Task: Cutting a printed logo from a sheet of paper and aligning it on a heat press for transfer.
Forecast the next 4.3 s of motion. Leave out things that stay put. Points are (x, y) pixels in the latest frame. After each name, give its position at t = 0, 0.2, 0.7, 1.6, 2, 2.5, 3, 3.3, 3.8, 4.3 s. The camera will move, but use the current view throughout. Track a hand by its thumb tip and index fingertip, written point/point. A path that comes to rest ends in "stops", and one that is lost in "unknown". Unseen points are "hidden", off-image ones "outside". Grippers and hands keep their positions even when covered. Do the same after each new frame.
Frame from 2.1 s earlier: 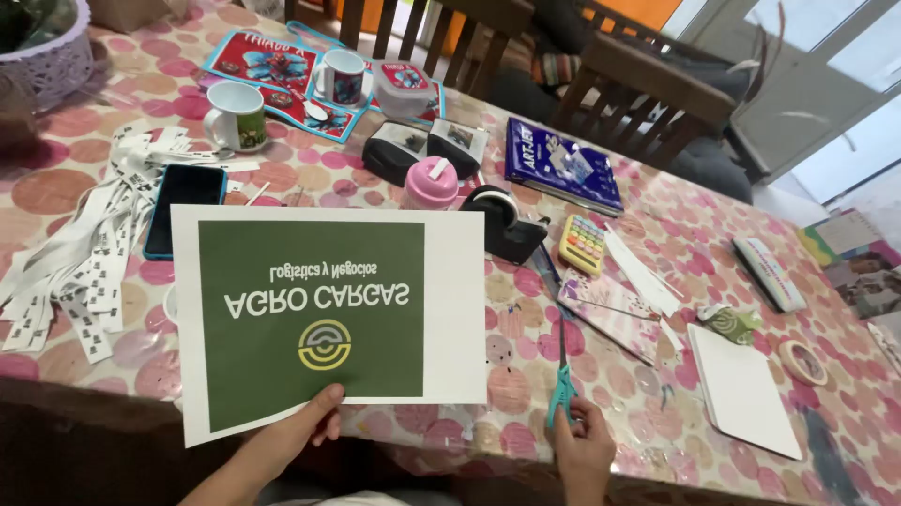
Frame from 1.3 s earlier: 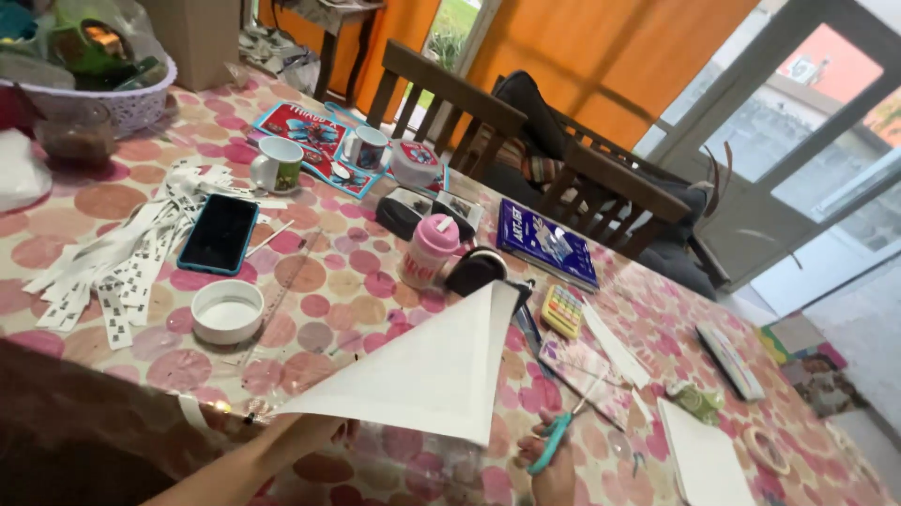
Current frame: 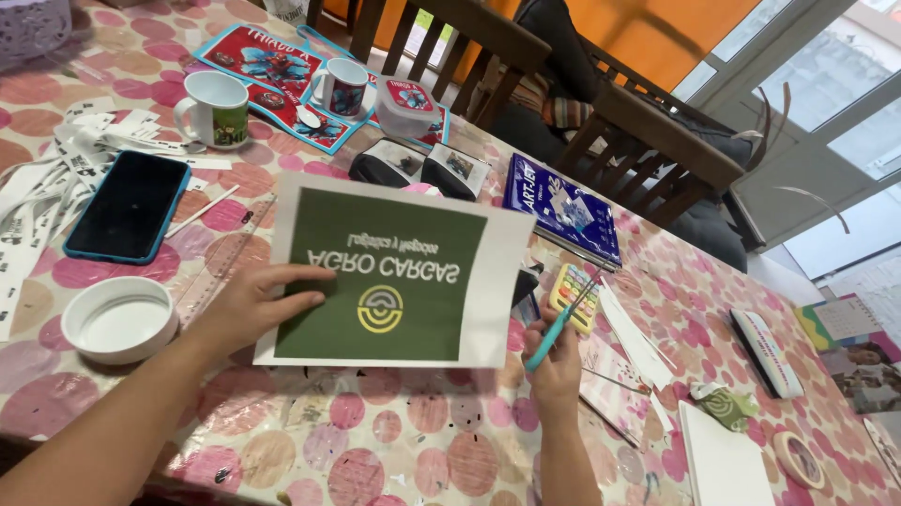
green logo printed sheet: (394, 277) (340, 225) (340, 232) (348, 241) (349, 241) (348, 240) (350, 241) (368, 260) (375, 267) (386, 281)
teal-handled scissors: (560, 323) (500, 362) (460, 375) (466, 379) (467, 379) (468, 377) (468, 375) (476, 380) (479, 384) (486, 383)
left hand: (318, 299)/(332, 275) (275, 274)/(278, 244) (266, 285)/(268, 254) (271, 302)/(277, 265) (271, 304)/(276, 266) (270, 305)/(274, 265) (269, 305)/(275, 266) (285, 319)/(295, 280) (289, 322)/(298, 282) (296, 331)/(309, 294)
right hand: (532, 333)/(542, 316) (489, 393)/(473, 385) (457, 409)/(442, 420) (462, 418)/(446, 421) (463, 417)/(446, 424) (460, 417)/(449, 427) (449, 414)/(457, 431) (455, 411)/(456, 427) (453, 407)/(458, 428) (465, 422)/(456, 414)

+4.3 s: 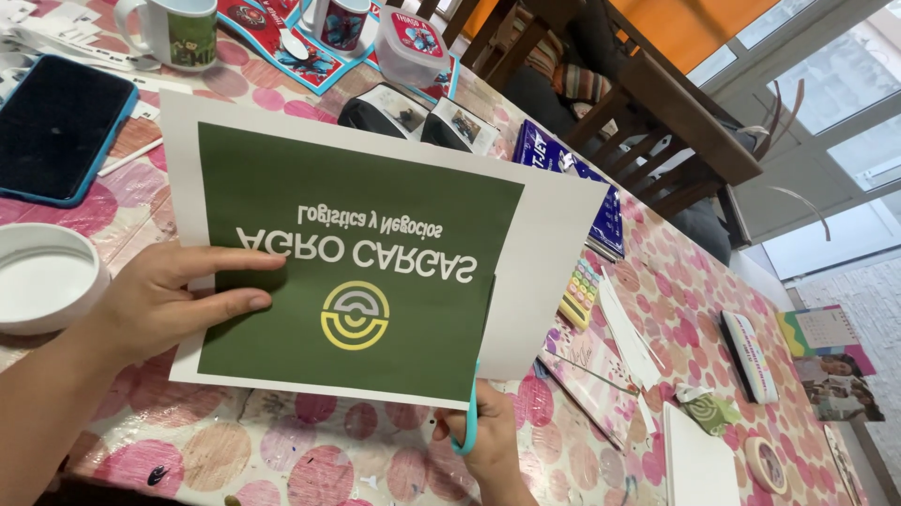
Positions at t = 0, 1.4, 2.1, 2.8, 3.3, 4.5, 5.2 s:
green logo printed sheet: (373, 256) (385, 319) (385, 345) (383, 347) (379, 334) (406, 395) (383, 402)
teal-handled scissors: (474, 377) (494, 373) (501, 371) (502, 372) (494, 378) (550, 336) (480, 323)
wide white paper strip: hidden hidden hidden hidden (542, 321) (491, 467) (491, 467)
left hand: (259, 307)/(277, 263) (273, 339)/(303, 298) (275, 348)/(306, 313) (277, 353)/(310, 316) (278, 348)/(311, 313) (317, 353)/(328, 272) (346, 431)/(363, 393)
right hand: (448, 418)/(438, 408) (456, 395)/(442, 381) (459, 392)/(447, 384) (455, 398)/(453, 372) (457, 392)/(452, 366) (496, 344)/(527, 337) (458, 353)/(484, 336)

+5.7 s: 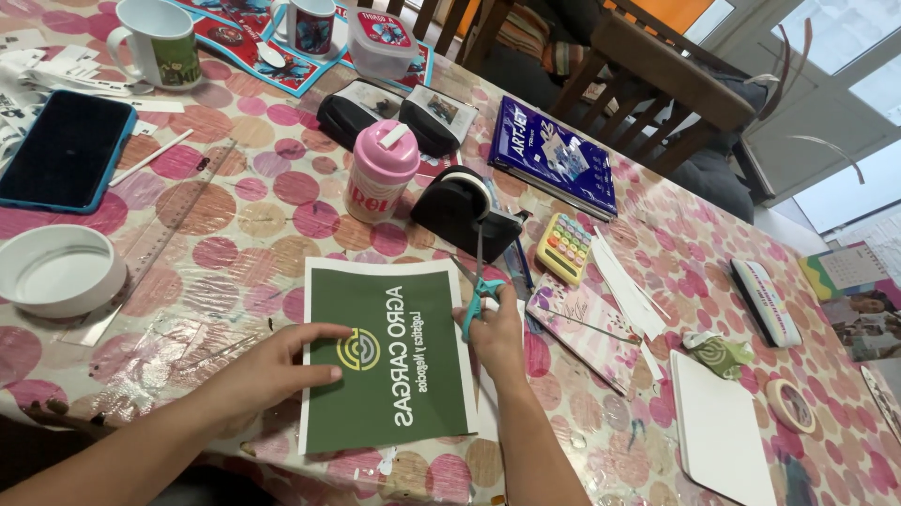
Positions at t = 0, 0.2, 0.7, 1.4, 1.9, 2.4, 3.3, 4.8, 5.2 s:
green logo printed sheet: (384, 354) (388, 323) (355, 212) (293, 164) (303, 173) (305, 175) (306, 175) (329, 193) (348, 266)
teal-handled scissors: (477, 285) (505, 290) (509, 289) (436, 329) (436, 331) (438, 333) (440, 333) (449, 336) (453, 356)
left hand: (331, 373)/(339, 332) (322, 369)/(360, 344) (307, 275)/(317, 238) (254, 248)/(250, 202) (263, 260)/(259, 211) (264, 261)/(261, 215) (265, 263)/(262, 215) (280, 278)/(282, 231) (280, 272)/(285, 221)
right hand: (454, 311)/(479, 294) (470, 295)/(501, 282) (482, 300)/(475, 295) (428, 365)/(421, 377) (430, 367)/(421, 381) (432, 368)/(421, 382) (434, 368)/(422, 384) (425, 358)/(433, 378) (429, 358)/(435, 374)

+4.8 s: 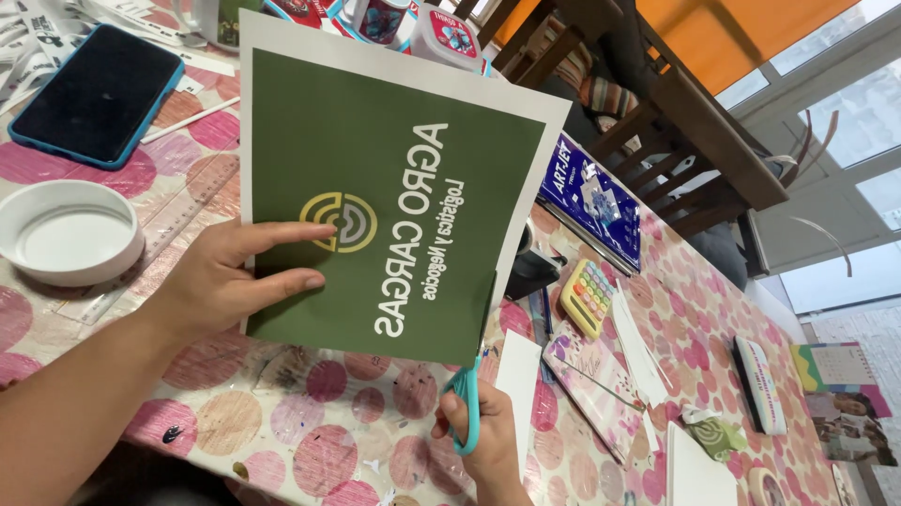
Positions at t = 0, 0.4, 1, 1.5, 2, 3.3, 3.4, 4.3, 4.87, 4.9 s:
green logo printed sheet: (387, 204) (393, 288) (400, 231) (401, 230) (401, 230) (399, 226) (399, 226) (399, 226) (404, 248) (405, 251)
teal-handled scissors: (470, 374) (468, 394) (483, 373) (485, 372) (484, 371) (484, 370) (484, 370) (481, 374) stops
left hand: (316, 284)/(328, 234) (319, 281)/(336, 226) (321, 294)/(338, 228) (324, 295)/(340, 230) (323, 296)/(339, 228) (322, 296)/(338, 229) (321, 296)/(337, 228) (322, 294)/(336, 228) (326, 307)/(345, 239) (327, 309)/(346, 241)
right hand: (443, 394)/(444, 415) (444, 392)/(445, 409) (446, 398)/(439, 394) (452, 399)/(445, 407) (451, 396)/(443, 401) (449, 399)/(445, 402) (449, 400)/(443, 400) (447, 394)/(442, 401) (457, 404)/(441, 394) (460, 403)/(442, 393)

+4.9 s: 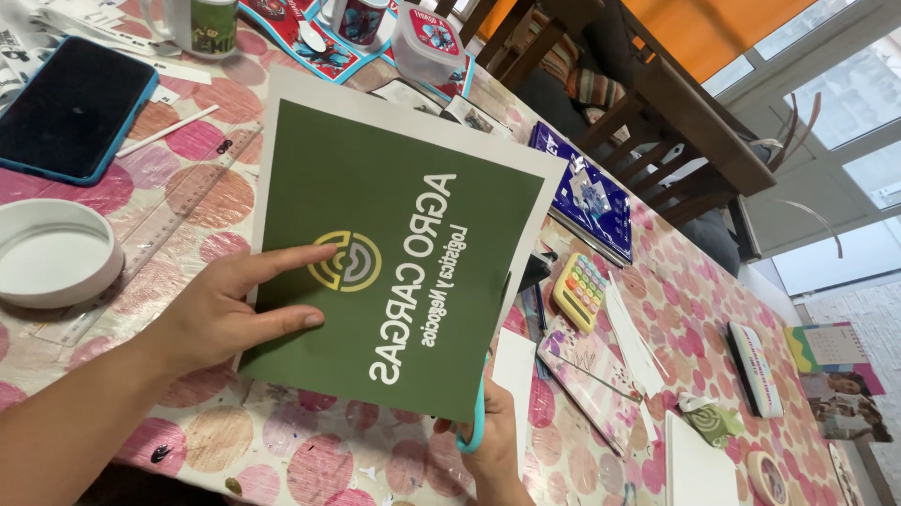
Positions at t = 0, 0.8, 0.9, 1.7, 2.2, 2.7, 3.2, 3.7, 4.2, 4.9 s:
green logo printed sheet: (391, 256) (398, 274) (399, 276) (403, 312) (406, 325) (407, 337) (409, 344) (461, 343) (424, 424) (457, 411)
teal-handled scissors: (480, 379) (488, 389) (489, 388) (501, 377) (511, 374) (522, 369) (530, 367) (561, 361) (611, 364) (597, 320)
left hand: (315, 318)/(331, 249) (322, 333)/(340, 268) (321, 333)/(341, 267) (323, 357)/(351, 292) (325, 367)/(354, 305) (324, 372)/(358, 312) (328, 377)/(363, 320) (400, 368)/(430, 306) (364, 419)/(427, 383) outside/(379, 376)
right hand: (454, 406)/(436, 396) (445, 400)/(439, 375) (448, 400)/(438, 379) (454, 404)/(454, 396) (457, 403)/(455, 390) (478, 383)/(467, 368) (481, 386)/(476, 375) (511, 393)/(509, 398) (527, 382)/(565, 341) (543, 329)/(552, 314)

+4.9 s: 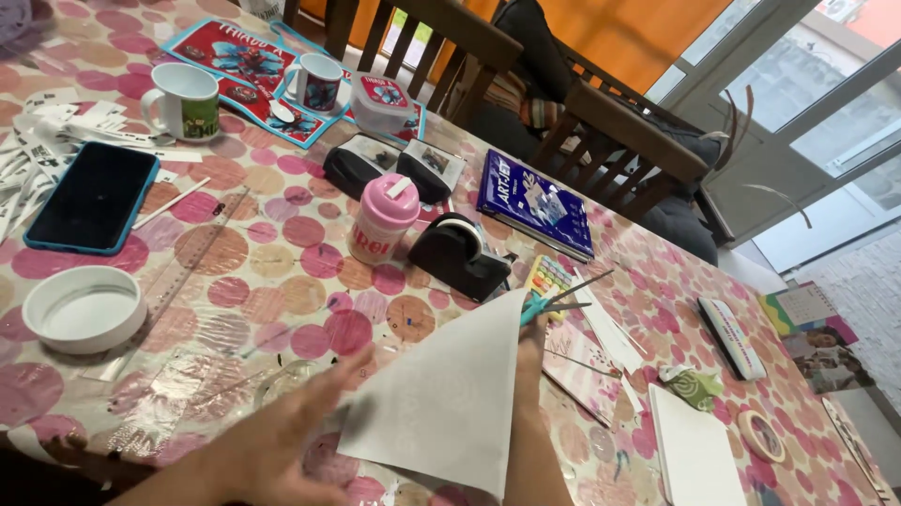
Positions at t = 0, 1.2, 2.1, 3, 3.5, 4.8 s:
green logo printed sheet: (448, 401) (418, 336) (308, 213) (298, 204) (302, 209) (322, 230)
teal-handled scissors: (552, 301) (557, 316) (429, 358) (421, 364) (433, 359) (440, 360)
left hand: (357, 505)/(366, 358) (349, 371)/(372, 356) (264, 259)/(265, 216) (261, 257)/(254, 206) (266, 266)/(261, 212) (275, 283)/(274, 229)
right hand: (508, 317)/(515, 303) (500, 325)/(528, 312) (425, 381)/(412, 400) (420, 390)/(406, 406) (433, 384)/(409, 400) (433, 389)/(421, 404)

